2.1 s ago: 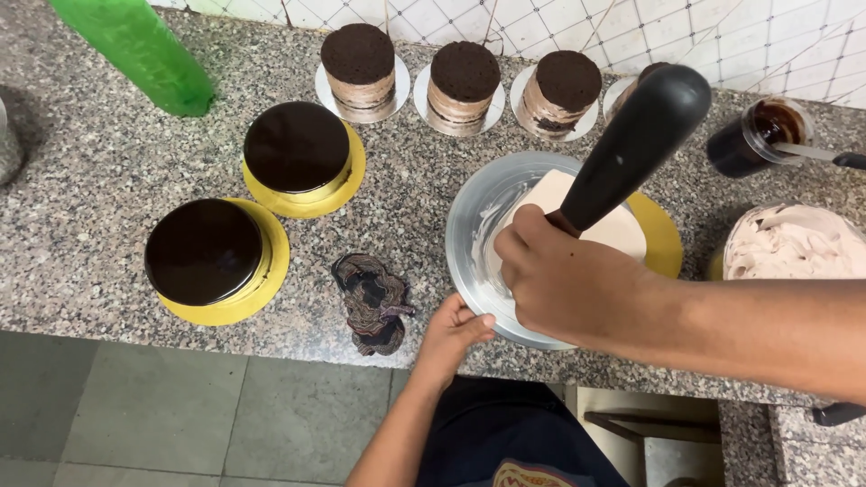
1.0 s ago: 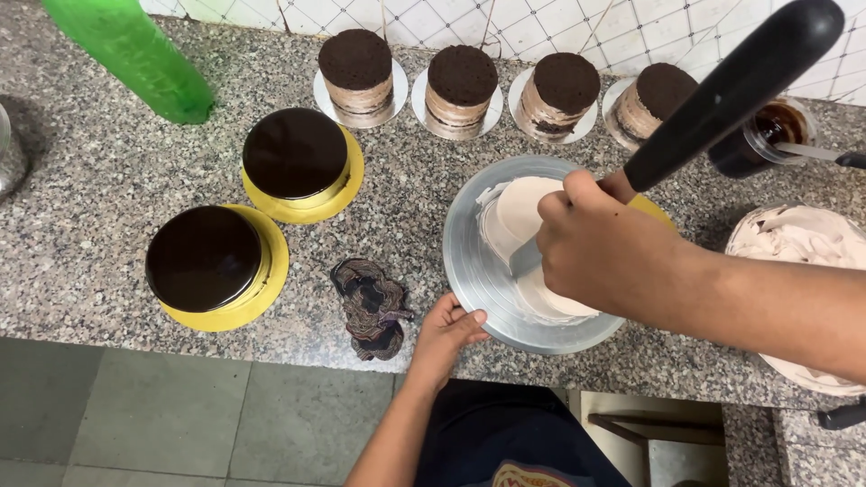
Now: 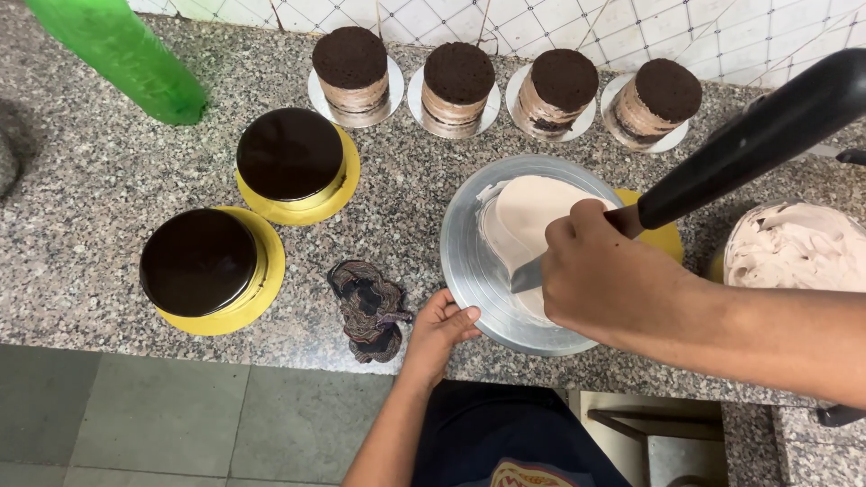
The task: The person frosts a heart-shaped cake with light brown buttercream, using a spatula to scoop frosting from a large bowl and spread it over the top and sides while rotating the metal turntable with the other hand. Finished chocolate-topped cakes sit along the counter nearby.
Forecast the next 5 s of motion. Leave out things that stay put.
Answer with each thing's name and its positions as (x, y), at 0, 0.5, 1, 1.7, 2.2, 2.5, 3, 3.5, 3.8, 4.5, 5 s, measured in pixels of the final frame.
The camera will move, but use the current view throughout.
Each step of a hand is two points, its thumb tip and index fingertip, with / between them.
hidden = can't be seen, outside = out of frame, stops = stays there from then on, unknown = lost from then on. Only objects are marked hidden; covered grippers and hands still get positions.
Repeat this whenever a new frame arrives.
long metal spatula with black handle: (633, 219) (613, 241) (604, 259) (805, 273) outside (795, 469) outside (776, 284) (626, 217) (598, 227) (581, 267)
left hand: (475, 307)/(474, 297) (471, 303)/(471, 291) (452, 268)/(452, 261) (441, 239)/(442, 234) (472, 314)/(477, 311) (476, 324)/(485, 317) (473, 327)/(482, 317) (498, 336)/(504, 328) (490, 330)/(498, 326) (482, 326)/(490, 325) (459, 298)/(464, 294)
right hand: (615, 282)/(619, 265) (625, 289)/(619, 273) (624, 304)/(618, 291) (769, 335)/(737, 321) (862, 484)/(860, 485) (800, 438)/(798, 421) outside (725, 320)/(650, 265) (598, 277)/(587, 267) (587, 295)/(587, 275) (598, 333)/(592, 311)

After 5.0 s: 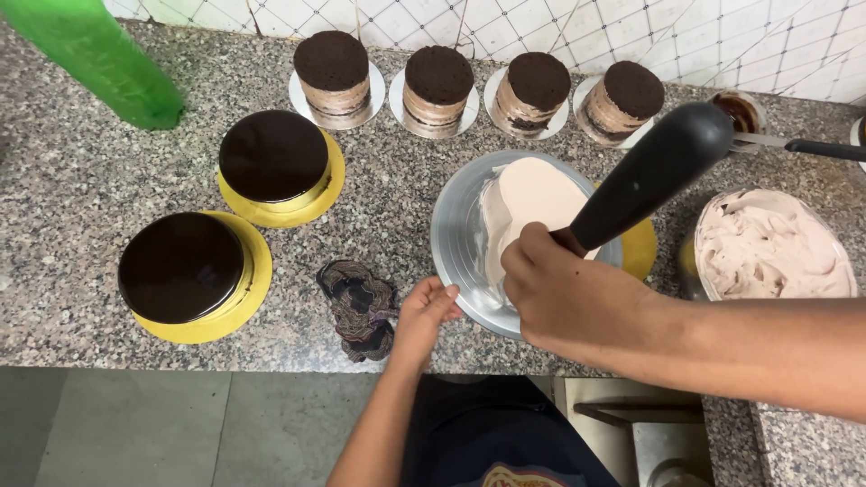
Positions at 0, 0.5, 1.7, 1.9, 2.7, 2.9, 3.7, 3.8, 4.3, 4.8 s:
long metal spatula with black handle: (574, 241) (572, 253) (765, 428) (745, 416) outside (804, 450) (760, 401) (762, 379) (714, 326) (671, 303)
round metal cake turntable: (526, 245) (522, 245) (525, 249) (520, 247) (515, 246) (511, 251) (499, 254) (508, 256) stops
heart-shaped frosted cake: (540, 227) (534, 226) (529, 239) (525, 238) (521, 234) (516, 239) (500, 242) (509, 244) stops
left hand: (453, 288)/(457, 284) (430, 237)/(434, 234) (500, 332)/(504, 334) (505, 335)/(510, 337) (452, 301)/(462, 293) (480, 339)/(491, 334) (439, 310)/(450, 300) (435, 298)/(445, 291) (428, 291)/(434, 289) (430, 293)/(436, 291)
right hand: (593, 302)/(587, 281) (591, 301)/(580, 285) (765, 410)/(775, 392) (724, 418)/(749, 383) (848, 472)/(837, 425) (792, 439)/(791, 405) (760, 401)/(750, 376) (753, 388)/(750, 354) (679, 333)/(682, 300) (640, 316)/(630, 281)

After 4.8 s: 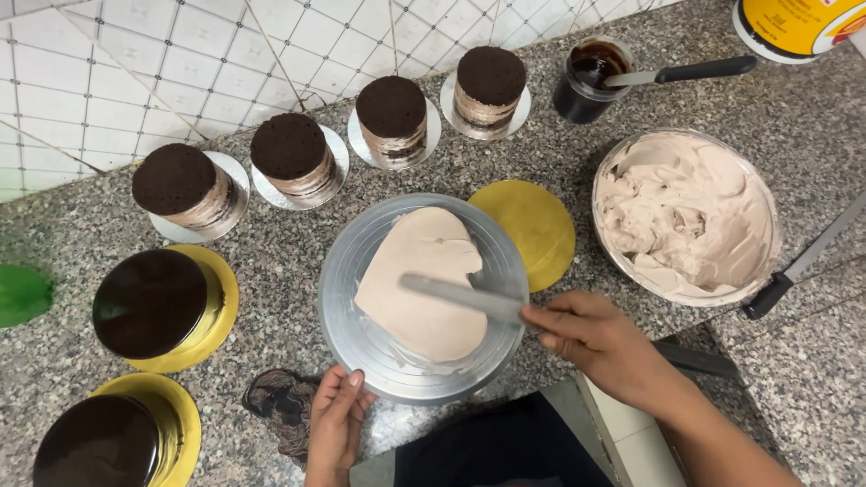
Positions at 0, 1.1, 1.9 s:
long metal spatula with black handle: (568, 322) (762, 369) (591, 311)
right hand: (542, 347)/(523, 311) (751, 376)/(740, 336) (564, 323)/(545, 290)

